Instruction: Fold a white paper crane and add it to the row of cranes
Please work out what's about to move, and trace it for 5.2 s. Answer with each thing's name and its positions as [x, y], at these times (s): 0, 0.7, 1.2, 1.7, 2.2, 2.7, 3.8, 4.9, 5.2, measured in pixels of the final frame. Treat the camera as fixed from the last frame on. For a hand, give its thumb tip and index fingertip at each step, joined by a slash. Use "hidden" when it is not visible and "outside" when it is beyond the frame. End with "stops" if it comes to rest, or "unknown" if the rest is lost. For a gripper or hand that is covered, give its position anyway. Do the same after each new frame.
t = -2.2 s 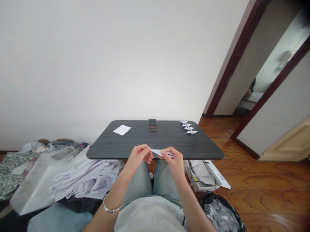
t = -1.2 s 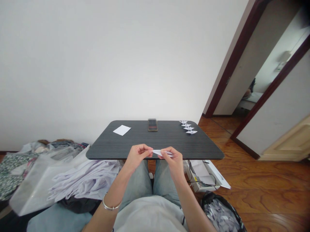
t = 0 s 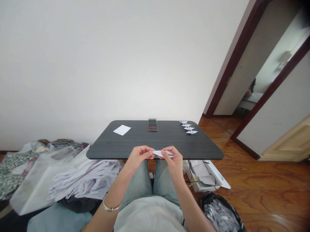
left hand: [155, 153]/[155, 152] [153, 149]/[152, 148] [154, 153]/[155, 151] [155, 153]/[156, 151] [155, 153]/[154, 146] [155, 150]/[153, 144] [155, 152]/[155, 149] stops
right hand: [162, 151]/[163, 151] [164, 150]/[164, 151] [161, 152]/[162, 151] [161, 152]/[162, 152] [163, 150]/[162, 152] [158, 153]/[159, 156] [157, 153]/[157, 152] [156, 151]/[157, 151] [157, 148]/[157, 150]

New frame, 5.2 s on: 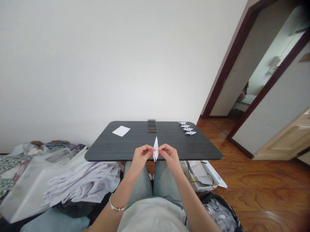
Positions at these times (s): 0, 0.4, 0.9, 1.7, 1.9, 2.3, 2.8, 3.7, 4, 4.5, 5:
white folded paper crane: [156, 151] [156, 152] [157, 152] [157, 156] [157, 156] [154, 150] [155, 148] [155, 150] [154, 148] [154, 146] [159, 145]
left hand: [156, 151]/[156, 152] [157, 153]/[157, 150] [156, 150]/[157, 152] [159, 155]/[157, 157] [159, 155]/[158, 155] [154, 150]/[155, 151] [153, 150]/[156, 150] [155, 152]/[149, 150] [153, 149]/[149, 149] [152, 148]/[153, 147] [157, 152]/[158, 149]

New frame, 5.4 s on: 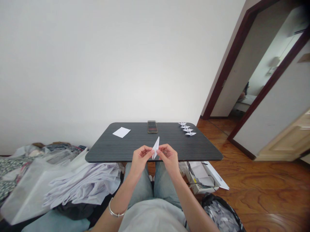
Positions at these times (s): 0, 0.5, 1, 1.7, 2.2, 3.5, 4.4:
white folded paper crane: [156, 148] [155, 150] [155, 152] [155, 156] [155, 157] [156, 154] [154, 150]
left hand: [155, 151]/[154, 152] [155, 151]/[155, 149] [156, 152]/[155, 152] [155, 152]/[156, 152] [156, 152]/[155, 152] [157, 153]/[155, 149] [154, 150]/[152, 145]

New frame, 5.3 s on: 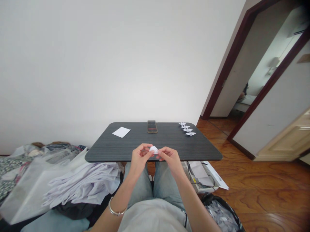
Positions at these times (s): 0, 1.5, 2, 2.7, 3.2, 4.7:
right hand: [158, 151]/[157, 153] [158, 152]/[160, 146] [159, 150]/[161, 146] [157, 151]/[159, 148] [157, 151]/[157, 151] [159, 153]/[156, 150]

